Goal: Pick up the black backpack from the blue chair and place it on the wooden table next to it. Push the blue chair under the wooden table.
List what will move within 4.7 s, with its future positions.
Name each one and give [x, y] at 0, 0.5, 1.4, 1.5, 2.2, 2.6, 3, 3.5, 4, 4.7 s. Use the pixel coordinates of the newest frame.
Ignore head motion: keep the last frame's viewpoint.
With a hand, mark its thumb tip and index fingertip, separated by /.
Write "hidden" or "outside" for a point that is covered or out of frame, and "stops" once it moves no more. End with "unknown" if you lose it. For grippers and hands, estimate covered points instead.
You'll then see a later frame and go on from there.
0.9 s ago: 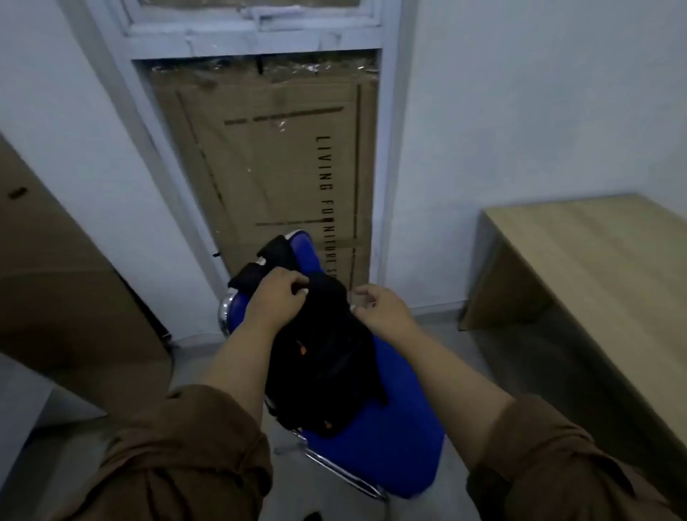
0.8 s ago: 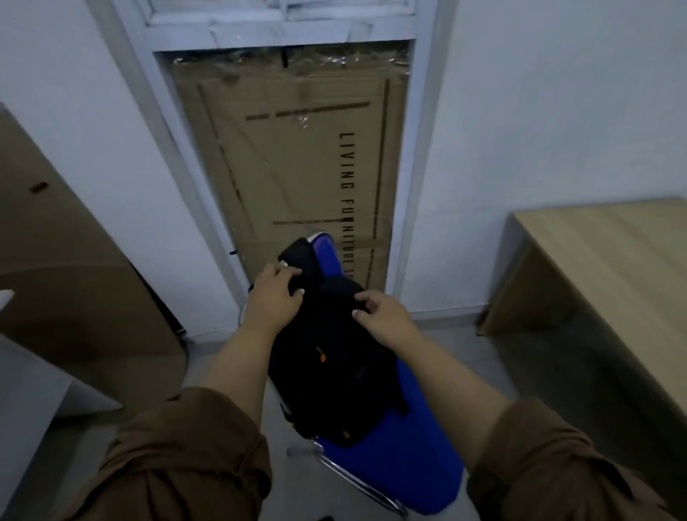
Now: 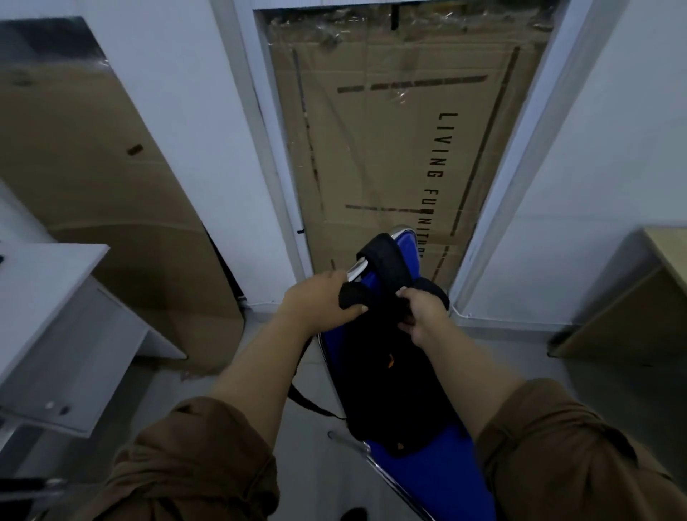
black backpack: [393, 371] [410, 376] [448, 381] [457, 382] outside hidden hidden hidden hidden outside
left hand: [364, 307]/[342, 290] [365, 284]/[372, 265] [470, 312]/[497, 297] [493, 314]/[516, 308] outside unknown
right hand: [394, 293]/[394, 292] [433, 294]/[438, 300] [512, 306]/[513, 313] [529, 309]/[531, 318] unknown

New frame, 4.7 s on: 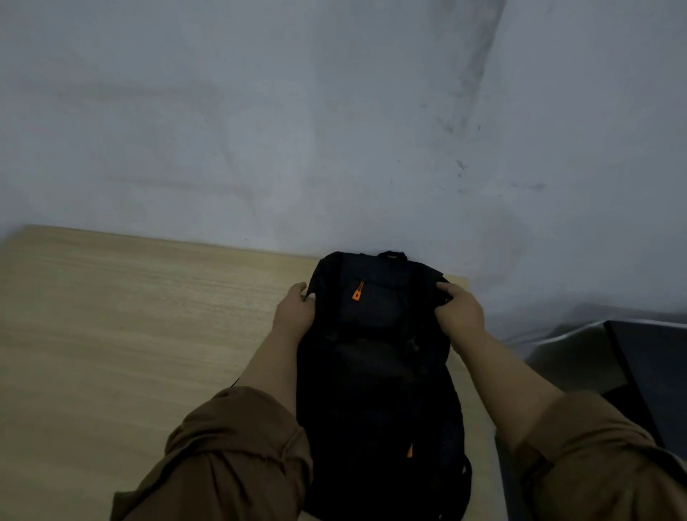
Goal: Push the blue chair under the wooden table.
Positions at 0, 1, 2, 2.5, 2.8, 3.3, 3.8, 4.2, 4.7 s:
black backpack: [380, 376] [336, 405] stops
left hand: [313, 296]/[307, 289] outside unknown
right hand: [444, 312]/[439, 286] outside unknown

